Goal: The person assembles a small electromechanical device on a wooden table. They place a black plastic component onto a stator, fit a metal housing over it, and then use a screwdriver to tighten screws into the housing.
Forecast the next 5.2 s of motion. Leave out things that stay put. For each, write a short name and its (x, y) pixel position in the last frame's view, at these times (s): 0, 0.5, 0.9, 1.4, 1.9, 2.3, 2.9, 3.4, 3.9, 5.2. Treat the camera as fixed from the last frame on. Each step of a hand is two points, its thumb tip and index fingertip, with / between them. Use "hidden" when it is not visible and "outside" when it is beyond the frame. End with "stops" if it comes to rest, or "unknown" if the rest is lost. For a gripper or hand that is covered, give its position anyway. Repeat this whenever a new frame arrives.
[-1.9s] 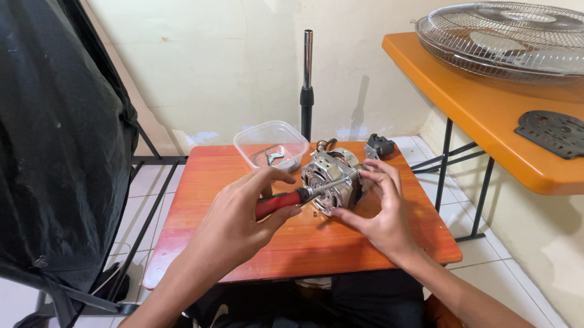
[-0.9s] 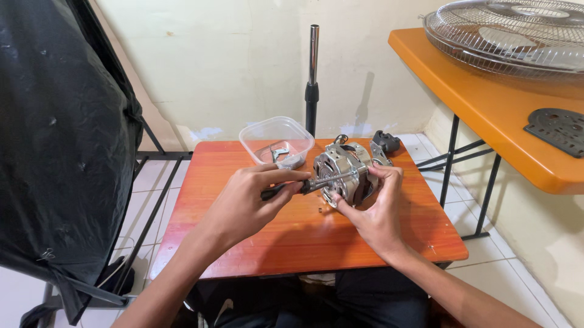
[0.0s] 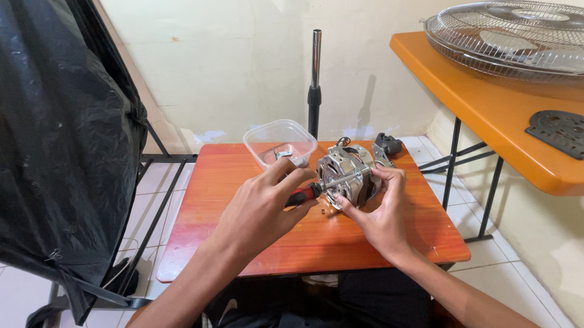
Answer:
left hand: (311, 204)/(313, 175) (303, 209)/(316, 184) (315, 197)/(309, 178) (322, 207)/(312, 187) (303, 209)/(314, 184) (297, 203)/(310, 171) (302, 207)/(304, 203) (309, 201)/(312, 188) (313, 208)/(320, 181) (311, 197)/(316, 190)

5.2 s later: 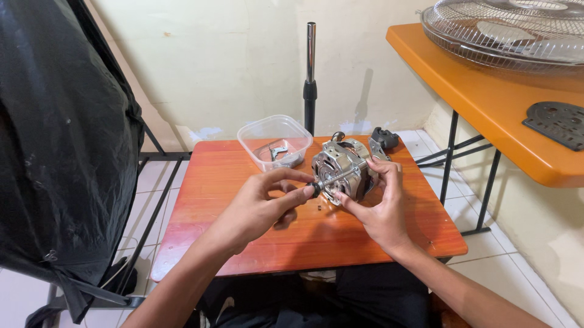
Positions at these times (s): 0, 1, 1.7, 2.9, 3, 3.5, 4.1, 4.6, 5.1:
left hand: (307, 193)/(312, 186) (309, 198)/(315, 183) (307, 205)/(319, 176) (322, 200)/(328, 180) (322, 204)/(329, 180) (299, 211)/(326, 178) (315, 189)/(331, 181) (323, 202)/(330, 182) (314, 211)/(327, 180)

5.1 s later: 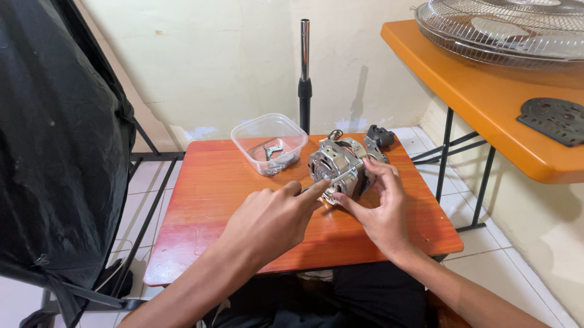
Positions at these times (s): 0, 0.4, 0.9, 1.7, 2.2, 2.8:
red and black screwdriver: (308, 192) (308, 195) (308, 194) (309, 195) (306, 193) (260, 161)
left hand: (309, 211)/(322, 180) (308, 198)/(328, 179) (320, 200)/(333, 172) (311, 209)/(325, 173) (294, 204)/(328, 171) (267, 172)/(263, 156)
right hand: (337, 195)/(363, 162) (338, 197)/(363, 160) (340, 196)/(361, 155) (338, 196)/(360, 157) (335, 194)/(367, 151) (348, 168)/(356, 137)

